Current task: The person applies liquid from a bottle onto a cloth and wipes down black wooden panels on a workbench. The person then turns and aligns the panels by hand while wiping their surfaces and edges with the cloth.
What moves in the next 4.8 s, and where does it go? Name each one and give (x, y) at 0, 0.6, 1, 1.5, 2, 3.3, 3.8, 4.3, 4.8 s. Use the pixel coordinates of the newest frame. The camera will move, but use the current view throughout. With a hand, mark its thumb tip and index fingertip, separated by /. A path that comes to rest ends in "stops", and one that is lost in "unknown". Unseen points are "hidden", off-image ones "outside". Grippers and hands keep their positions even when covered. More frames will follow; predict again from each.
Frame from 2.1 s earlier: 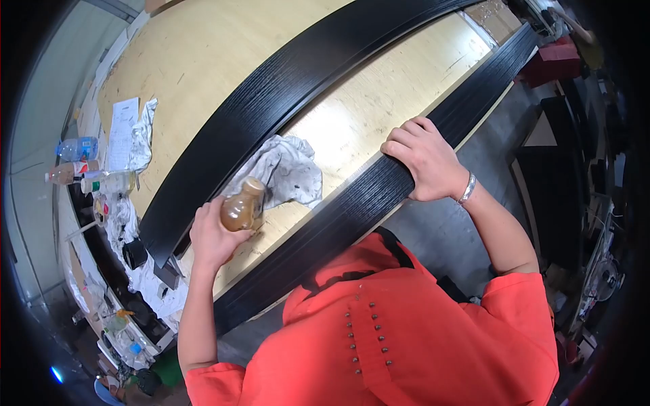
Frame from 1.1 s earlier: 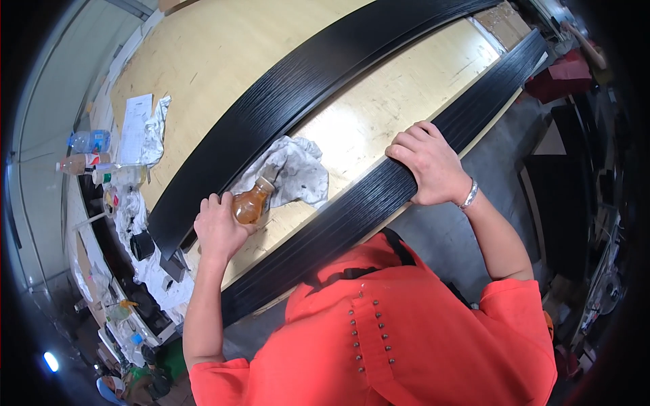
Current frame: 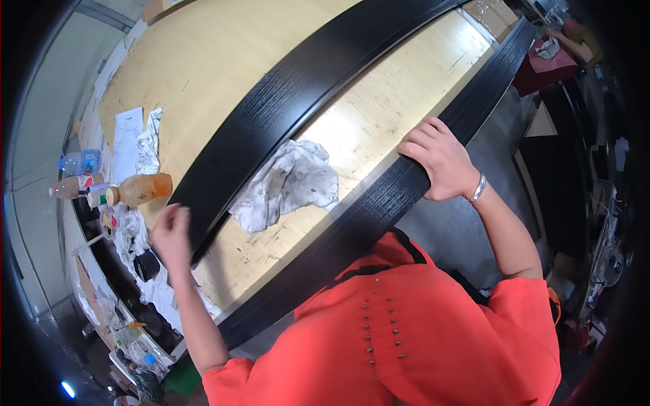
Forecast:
stained white cloth: (286, 183) (327, 193) (340, 193) (334, 217) (372, 157) (465, 65) (461, 70) (450, 81) (455, 85)
stack of long black wooden panels: (378, 207) (391, 182) (399, 167) (399, 160) (408, 142) (479, 76) (477, 78) (471, 85) (476, 80)
left hand: (185, 210)/(177, 205) (340, 229)/(345, 218) (369, 228)/(388, 215) (349, 244)/(363, 231) (378, 217)/(406, 181) (476, 86)/(486, 74) (473, 95)/(480, 83) (462, 107)/(470, 96) (479, 102)/(483, 82)
right hand: (421, 179)/(406, 154) (447, 149)/(426, 109) (448, 137)/(428, 113) (434, 133)/(418, 113) (430, 137)/(415, 114) (491, 75)/(479, 55) stops

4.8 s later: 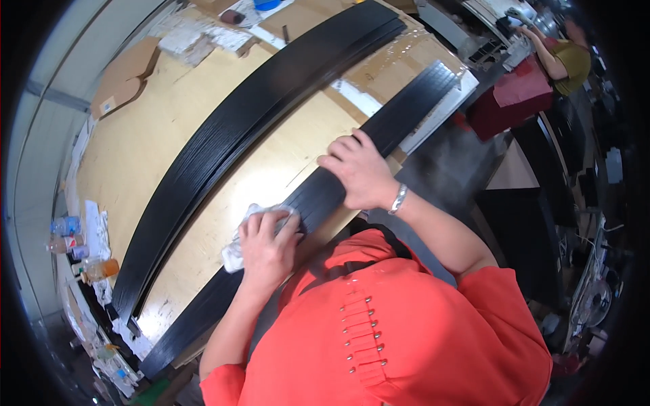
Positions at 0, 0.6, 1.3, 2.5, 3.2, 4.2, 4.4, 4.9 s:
stained white cloth: (258, 229) (272, 215) (409, 75) (418, 53) (332, 136) (229, 287) (218, 307) (279, 233)
stack of long black wooden panels: (310, 203) (327, 181) (354, 162) (387, 122) (385, 124) (312, 218) (311, 220) (323, 204)
left hand: (293, 240)/(295, 218) (296, 244)/(302, 204) (429, 112)/(445, 93) (419, 53)/(423, 46) (318, 170)/(335, 153) (257, 294)/(241, 271) (235, 297)/(218, 282) (249, 237)/(252, 220)
right hand: (345, 184)/(324, 166) (448, 104)/(442, 63) (426, 94)/(412, 63) (427, 104)/(411, 65) (430, 108)/(411, 71) (446, 105)/(423, 71) stops

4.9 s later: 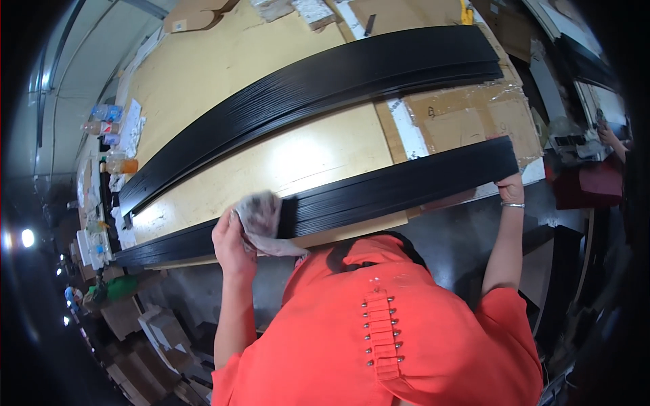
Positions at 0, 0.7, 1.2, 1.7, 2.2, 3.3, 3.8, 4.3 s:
plastic bottle of amber liquid: (121, 165) (121, 165) (121, 165) (121, 165) (128, 164) (260, 170) (260, 172) (249, 176)
stained white cloth: (262, 221) (317, 155) (307, 168) stops
stack of long black wooden panels: (330, 206) (360, 195) (294, 216) (237, 240) (246, 253) (269, 226) stops
left hand: (234, 213)/(246, 199) (283, 145)/(288, 130) (239, 196)/(240, 185) (143, 189)/(141, 188) (136, 158)/(128, 160) (259, 186)/(265, 151) (255, 182)/(263, 152) (245, 186)/(250, 158)
right hand: (499, 183)/(498, 134) (507, 182)/(507, 134) (356, 223)/(335, 177) (348, 221)/(330, 189) (357, 227)/(345, 190) (325, 222)/(313, 192) stops

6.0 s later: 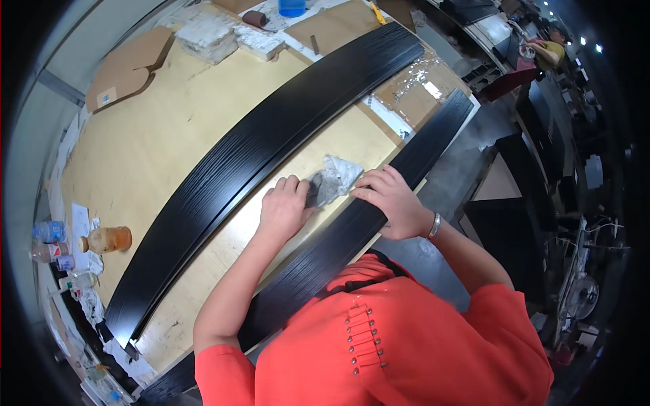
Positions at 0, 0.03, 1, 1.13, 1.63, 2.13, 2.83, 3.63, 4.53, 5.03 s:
stained white cloth: (333, 181) (333, 180) (350, 153) (344, 165) (334, 155) (462, 114) (442, 109) (446, 123) (458, 110) (452, 122)
stack of long black wooden panels: (330, 249) (332, 248) (366, 223) (361, 226) (349, 206) (409, 146) (423, 139) (418, 147) stops
left hand: (310, 206)/(306, 187) (312, 204)/(307, 185) (357, 194)/(355, 183) (367, 191)/(362, 181) (347, 244)/(334, 191) (399, 185)/(402, 134) (422, 164)/(421, 115) (419, 172)/(416, 119) (423, 170)/(420, 118) (423, 167)/(416, 118)
right hand: (386, 221)/(359, 193) (385, 222)/(358, 194) (352, 208)/(372, 144) (349, 205)/(360, 151) (354, 175)/(358, 167) (477, 118)/(487, 106) (455, 113)/(445, 100) (452, 124)/(446, 111) (459, 119)/(458, 103) (457, 130)/(453, 114)

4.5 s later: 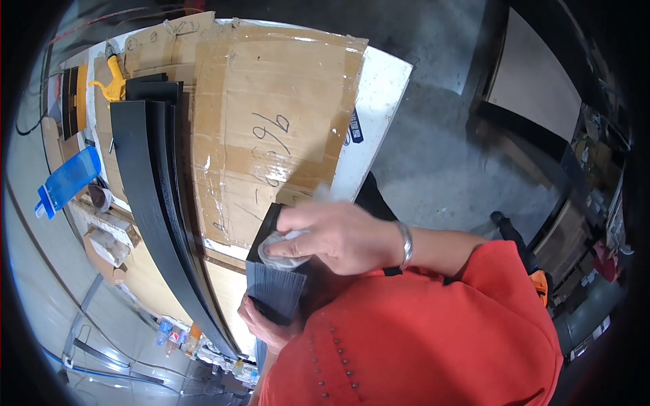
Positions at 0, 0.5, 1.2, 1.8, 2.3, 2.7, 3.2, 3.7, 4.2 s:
stained white cloth: (283, 250) (310, 219) (269, 207) (297, 255) (305, 251) (318, 218) (333, 173) (295, 204) (256, 228)
stack of long black wooden panels: (274, 293) (271, 288) (276, 285) (281, 291) (274, 289) (275, 285) (279, 277) (280, 271) (282, 286)
right hand: (312, 226)/(277, 232) (327, 223)/(296, 223) (297, 208)/(273, 207) (314, 253)/(287, 256) (331, 241)/(296, 246) (324, 219)/(300, 215) (341, 187)/(319, 165) (315, 208)/(296, 196) (295, 246)/(253, 235)

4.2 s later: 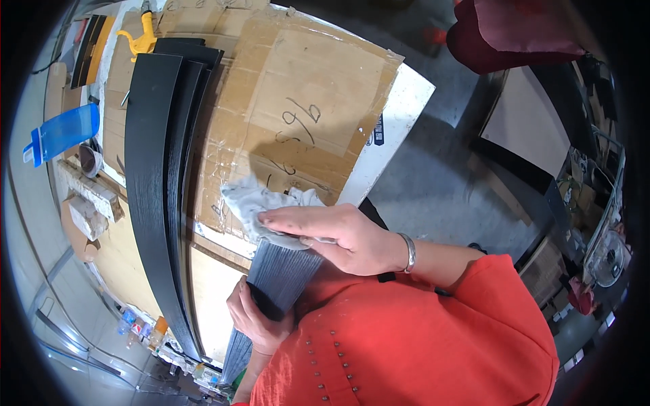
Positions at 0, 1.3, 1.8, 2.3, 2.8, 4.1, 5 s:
stained white cloth: (270, 210) (256, 208) (252, 186) (292, 193) (282, 164) (281, 159) (286, 179)
stack of long black wooden panels: (274, 282) (274, 284) (274, 278) (272, 276) (274, 268) (269, 287) (267, 276)
right hand: (305, 235)/(267, 215) (271, 226)/(271, 218) (273, 201)/(276, 195) (303, 210)/(294, 196) (302, 219)/(302, 206) (299, 213)/(300, 203) (315, 232)/(309, 220)

